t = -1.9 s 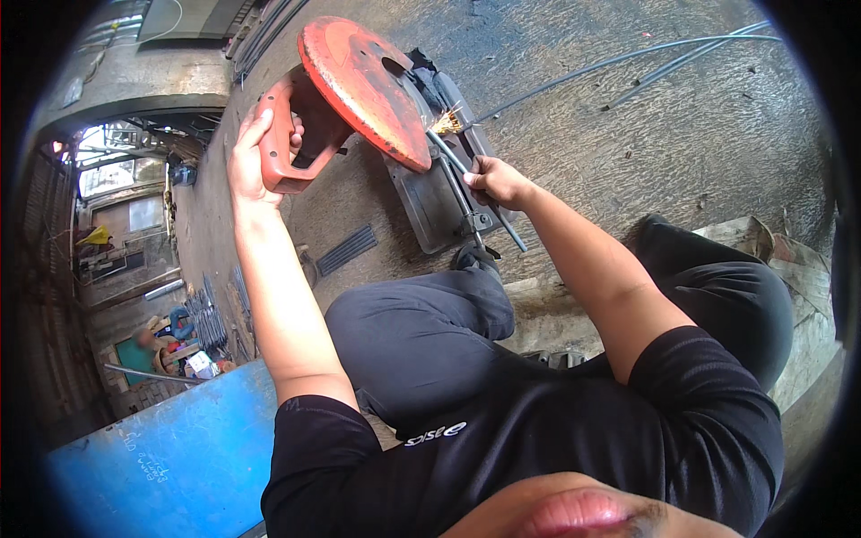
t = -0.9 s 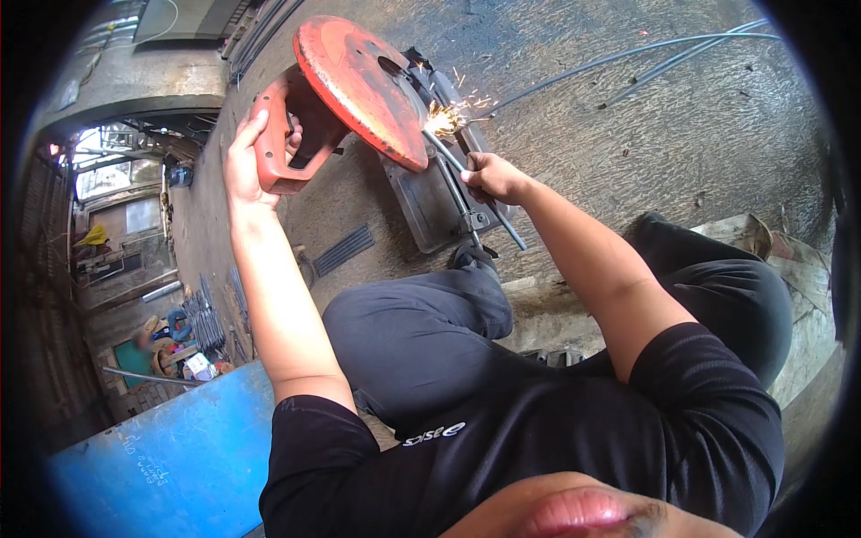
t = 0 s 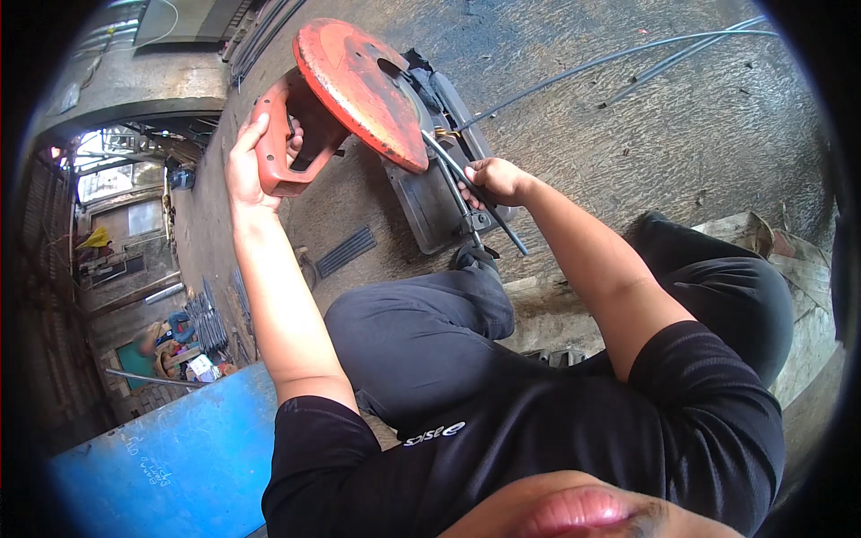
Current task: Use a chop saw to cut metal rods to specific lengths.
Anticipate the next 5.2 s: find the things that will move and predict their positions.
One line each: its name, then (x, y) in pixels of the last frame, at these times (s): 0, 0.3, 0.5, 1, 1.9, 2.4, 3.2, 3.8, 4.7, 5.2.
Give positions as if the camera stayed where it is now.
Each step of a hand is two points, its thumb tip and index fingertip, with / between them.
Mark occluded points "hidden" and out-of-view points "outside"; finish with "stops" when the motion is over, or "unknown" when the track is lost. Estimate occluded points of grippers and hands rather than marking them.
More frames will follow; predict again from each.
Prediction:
short metal rod: (478, 190) (481, 185) (483, 179) (487, 179) (504, 87) (502, 92) (499, 89) (502, 92) (498, 163) (487, 178)
right hand: (461, 172)/(461, 186) (460, 170)/(470, 179) (459, 171)/(475, 172) (467, 166)/(477, 174) (469, 101)/(479, 96) (466, 108)/(477, 104) (462, 103)/(476, 102) (464, 107)/(476, 103) (481, 146)/(479, 160) (463, 164)/(472, 167)

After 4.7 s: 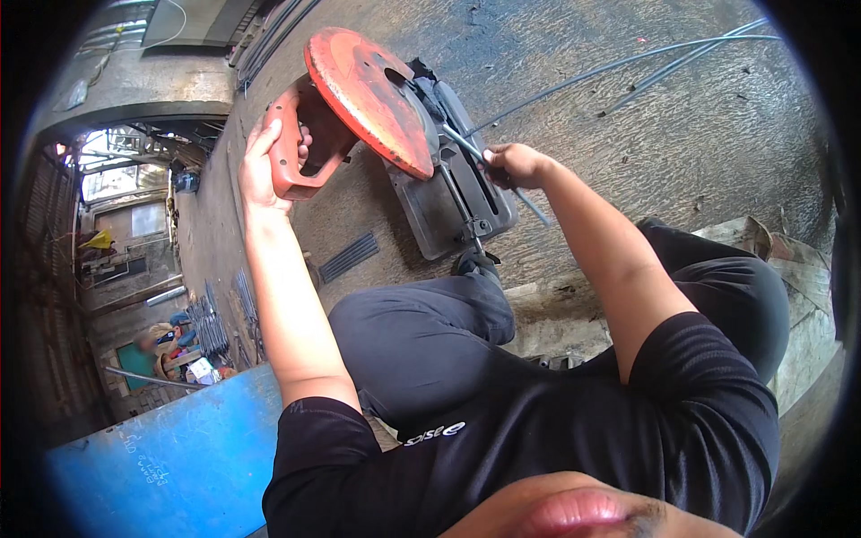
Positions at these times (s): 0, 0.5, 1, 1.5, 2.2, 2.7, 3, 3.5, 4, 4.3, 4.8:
short metal rod: (498, 171) (487, 185) (488, 180) (479, 172) (482, 187) (480, 189) (482, 192) (485, 190) (485, 187) (490, 176) (487, 185)
right hand: (481, 155)/(480, 168) (464, 172)/(472, 175) (460, 175)/(477, 166) (459, 176)/(474, 163) (457, 183)/(469, 173) (458, 180)/(467, 181) (459, 179)/(468, 184) (461, 173)/(465, 183) (462, 170)/(462, 181) (466, 164)/(472, 164) (463, 168)/(470, 170)

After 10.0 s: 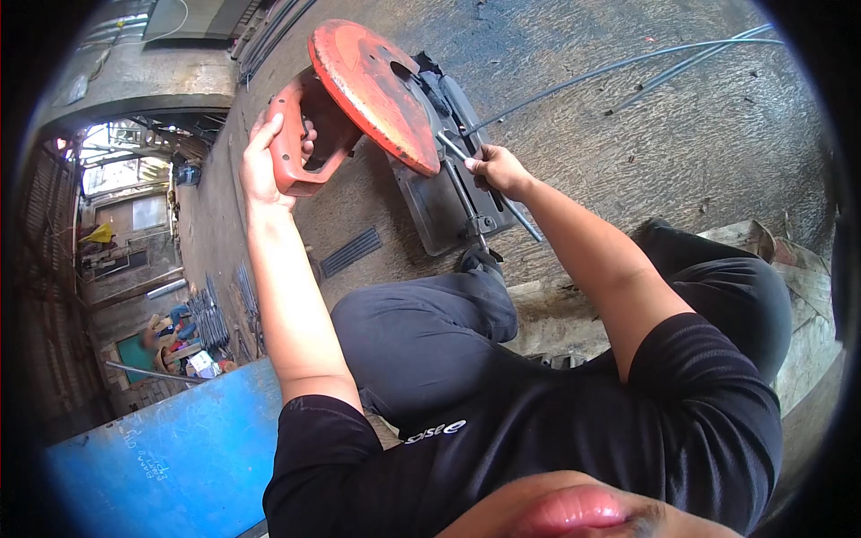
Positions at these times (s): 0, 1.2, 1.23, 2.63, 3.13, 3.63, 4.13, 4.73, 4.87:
short metal rod: (492, 184) (512, 98) stops
right hand: (464, 162)/(473, 169) (470, 116)/(476, 109) stops

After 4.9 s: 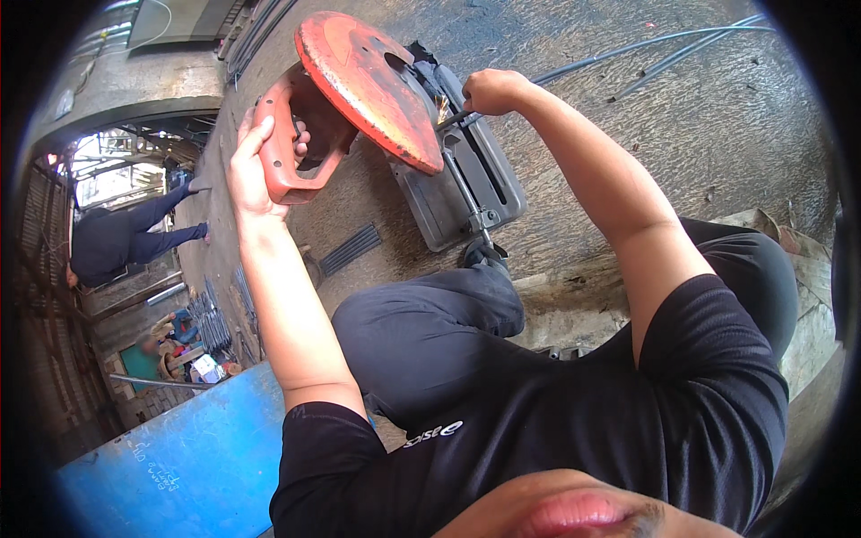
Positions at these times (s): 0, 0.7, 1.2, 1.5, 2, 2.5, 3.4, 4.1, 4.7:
short metal rod: (511, 90) (511, 89) (512, 88) (511, 87) (510, 88) (531, 81) (242, 239) (322, 216) (337, 255)
chop saw with orange guard and handle: (370, 91) (370, 92) (370, 92) (370, 91) (370, 92) (373, 86) (336, 214) stops
left hand: (269, 118)/(275, 102) (267, 119)/(276, 103) (267, 119)/(275, 102) (269, 118)/(276, 101) (267, 118)/(275, 102) (265, 116)/(272, 103) (124, 247)/(161, 194) (133, 266)/(153, 194) (137, 299)/(155, 177)

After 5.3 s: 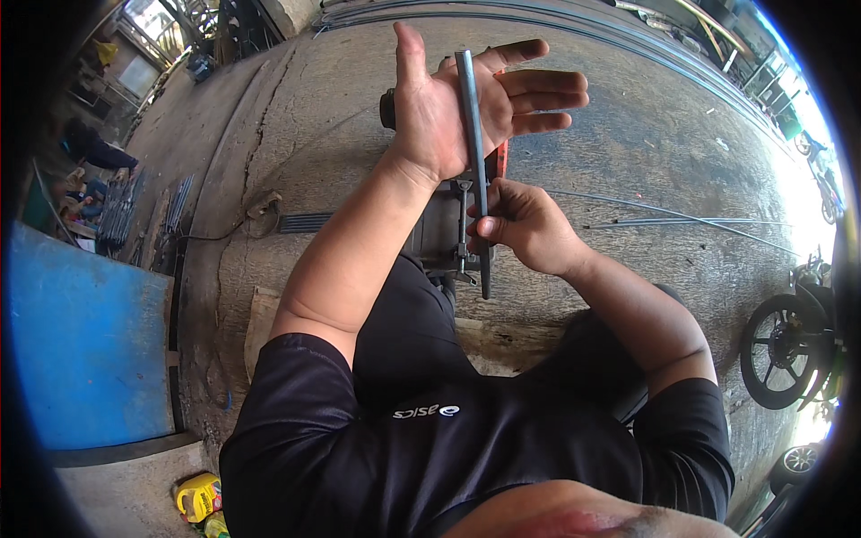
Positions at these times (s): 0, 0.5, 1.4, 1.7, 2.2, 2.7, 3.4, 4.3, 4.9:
short metal rod: (479, 172) (480, 174) (535, 91) (500, 104) (453, 109) (459, 118) (448, 124) (360, 160) (304, 200)
left hand: (384, 30)/(555, 58) (387, 28)/(557, 61) (377, 36)/(485, 16) (497, 57)/(495, 18) (444, 66)/(457, 25) (353, 30)/(448, 9) (349, 32)/(441, 7) (315, 101)/(321, 107) (286, 192)/(289, 201)
right hand: (476, 224)/(482, 219) (480, 223)/(469, 218) (548, 98)/(541, 88) (522, 127)/(504, 125) (485, 155)/(483, 157) (471, 159)/(462, 167) (448, 177)/(470, 172) (343, 168)/(354, 160) (324, 203)/(325, 197)

